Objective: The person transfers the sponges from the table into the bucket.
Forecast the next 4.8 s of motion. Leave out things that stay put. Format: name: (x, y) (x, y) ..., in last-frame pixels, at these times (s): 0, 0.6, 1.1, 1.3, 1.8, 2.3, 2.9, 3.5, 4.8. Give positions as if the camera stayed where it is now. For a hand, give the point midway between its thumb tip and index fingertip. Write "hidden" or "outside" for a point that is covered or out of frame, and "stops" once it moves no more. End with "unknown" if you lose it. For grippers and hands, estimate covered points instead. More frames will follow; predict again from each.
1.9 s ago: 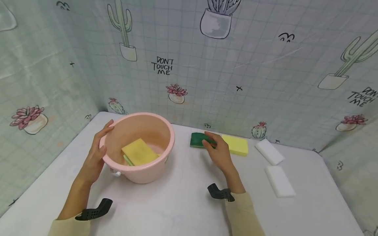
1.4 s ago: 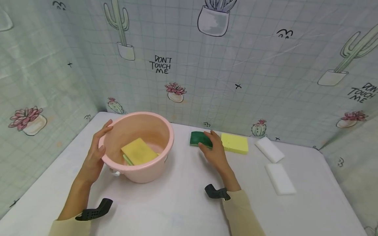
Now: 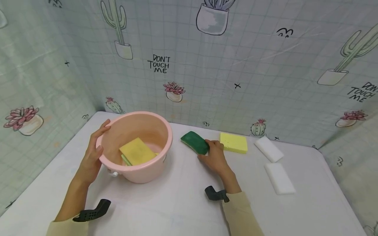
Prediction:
green scouring sponge: (195, 142) (195, 142) (194, 138) (194, 132) (194, 126) (189, 122) (157, 124) (142, 134) (133, 145)
right hand: (201, 148) (201, 149) (200, 144) (201, 139) (202, 135) (198, 132) (169, 132) (151, 137) (138, 154)

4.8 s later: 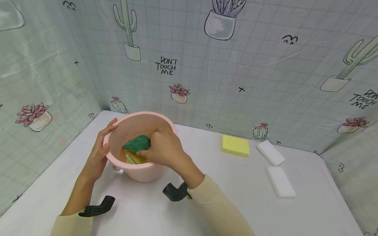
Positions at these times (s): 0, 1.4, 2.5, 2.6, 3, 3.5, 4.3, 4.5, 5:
right hand: (144, 153) (194, 141) (238, 140) (241, 140) (247, 142) (248, 146) (243, 149) stops

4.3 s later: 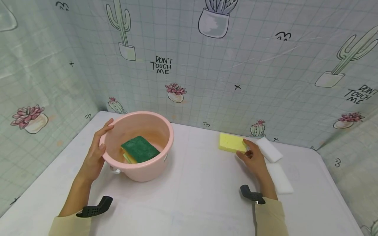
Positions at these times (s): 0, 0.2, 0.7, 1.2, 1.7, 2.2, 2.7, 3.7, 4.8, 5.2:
thick yellow sponge: (232, 143) (231, 144) (230, 145) (230, 147) (230, 146) (229, 146) (230, 140) (220, 132) (210, 132) (198, 130)
right hand: (240, 147) (240, 147) (241, 150) (239, 152) (238, 152) (237, 151) (237, 145) (230, 140) (219, 141) (208, 138)

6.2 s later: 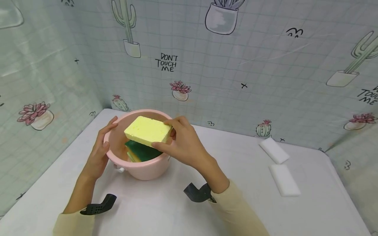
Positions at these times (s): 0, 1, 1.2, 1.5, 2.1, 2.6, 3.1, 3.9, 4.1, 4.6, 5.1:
thick yellow sponge: (148, 132) (137, 141) (137, 142) (134, 144) stops
right hand: (158, 136) (140, 140) (139, 141) (142, 147) (143, 141) (149, 141) (188, 138) (261, 160) (271, 167) (293, 180) (292, 183)

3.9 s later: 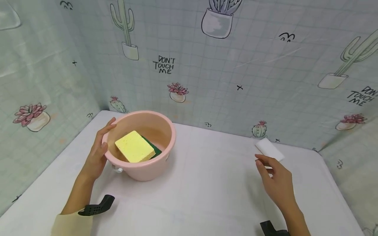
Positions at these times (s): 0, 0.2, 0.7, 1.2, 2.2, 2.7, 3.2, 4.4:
white rectangular sponge: (278, 179) (278, 179) (278, 179) (278, 180) (272, 177) (271, 175) (272, 174) (257, 159)
right hand: (257, 160) (266, 166) (288, 179) (287, 182) (281, 187) (279, 185) (280, 184) (265, 170)

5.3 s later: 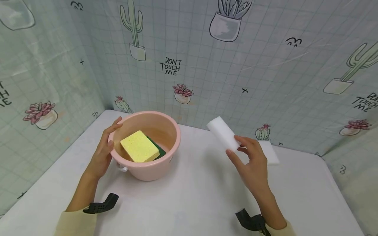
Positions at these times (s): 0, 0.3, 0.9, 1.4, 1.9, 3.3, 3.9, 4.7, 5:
white rectangular sponge: (224, 134) (210, 127) (188, 124) (164, 120) (156, 122) (156, 135) (159, 137) stops
right hand: (231, 146) (217, 139) (196, 135) (175, 130) (164, 129) (158, 134) (181, 128) (242, 137) (263, 139)

